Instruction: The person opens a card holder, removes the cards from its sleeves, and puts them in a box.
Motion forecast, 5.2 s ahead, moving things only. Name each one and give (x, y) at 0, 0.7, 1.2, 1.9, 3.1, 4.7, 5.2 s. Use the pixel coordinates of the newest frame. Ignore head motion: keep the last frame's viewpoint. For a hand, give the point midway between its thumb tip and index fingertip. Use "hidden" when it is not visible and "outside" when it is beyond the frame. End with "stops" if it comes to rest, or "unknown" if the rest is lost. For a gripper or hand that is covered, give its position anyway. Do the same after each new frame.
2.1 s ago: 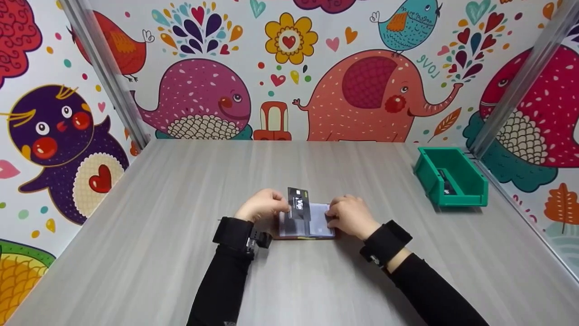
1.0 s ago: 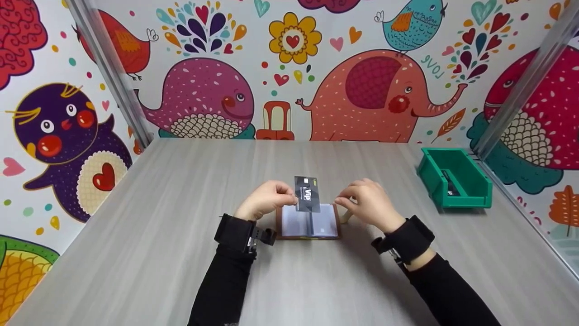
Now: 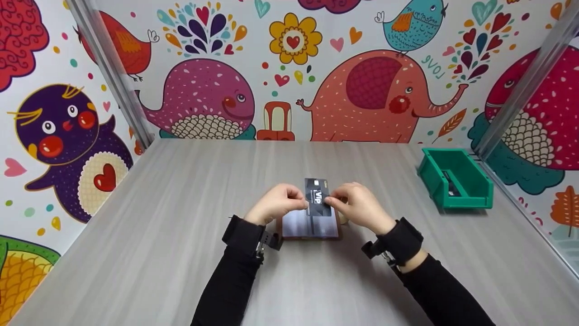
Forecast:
black VIP card: (318, 197) (320, 198) (322, 197) (348, 191) (408, 182) (461, 171) hidden
left hand: (304, 212) (306, 213) (306, 211) (287, 205) (280, 217) stops
right hand: (327, 206) (332, 209) (334, 207) (357, 199) (415, 191) (473, 180) unknown

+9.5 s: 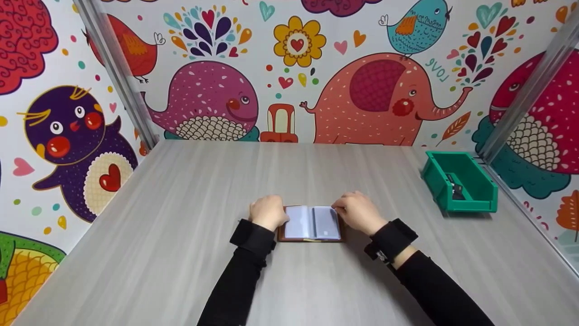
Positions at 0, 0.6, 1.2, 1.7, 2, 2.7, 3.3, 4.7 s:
left hand: (283, 220) (283, 219) (283, 218) (283, 219) (283, 219) (284, 219) (284, 218) (319, 225)
right hand: (334, 213) (333, 215) (333, 220) (332, 221) (331, 223) (330, 226) stops

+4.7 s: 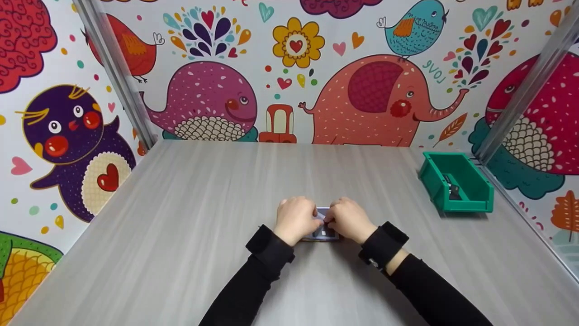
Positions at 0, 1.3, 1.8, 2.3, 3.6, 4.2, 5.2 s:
left hand: (318, 224) (312, 230) (308, 228) (305, 227) (283, 223) (281, 225) (281, 227)

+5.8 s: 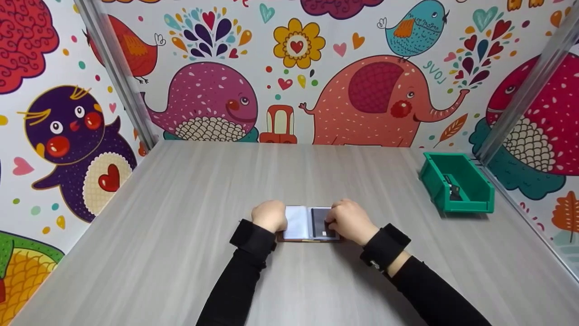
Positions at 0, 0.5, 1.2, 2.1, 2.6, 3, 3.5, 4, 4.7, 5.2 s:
left hand: (281, 226) (282, 226) (281, 226) (281, 226) (283, 225) (301, 222) (304, 225) (305, 228) (305, 227) (310, 230)

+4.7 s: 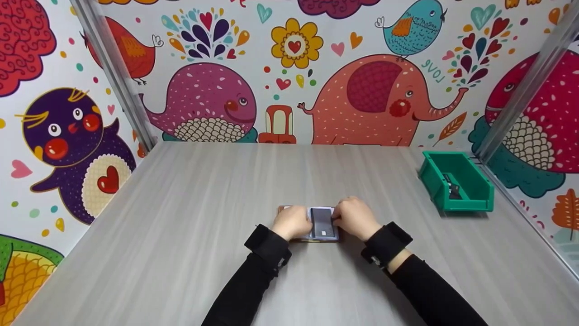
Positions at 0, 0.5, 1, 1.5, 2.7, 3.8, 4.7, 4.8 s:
dark card with magnetic stripe: (322, 222) (322, 222) (322, 222) (322, 222) (320, 221) (314, 221) stops

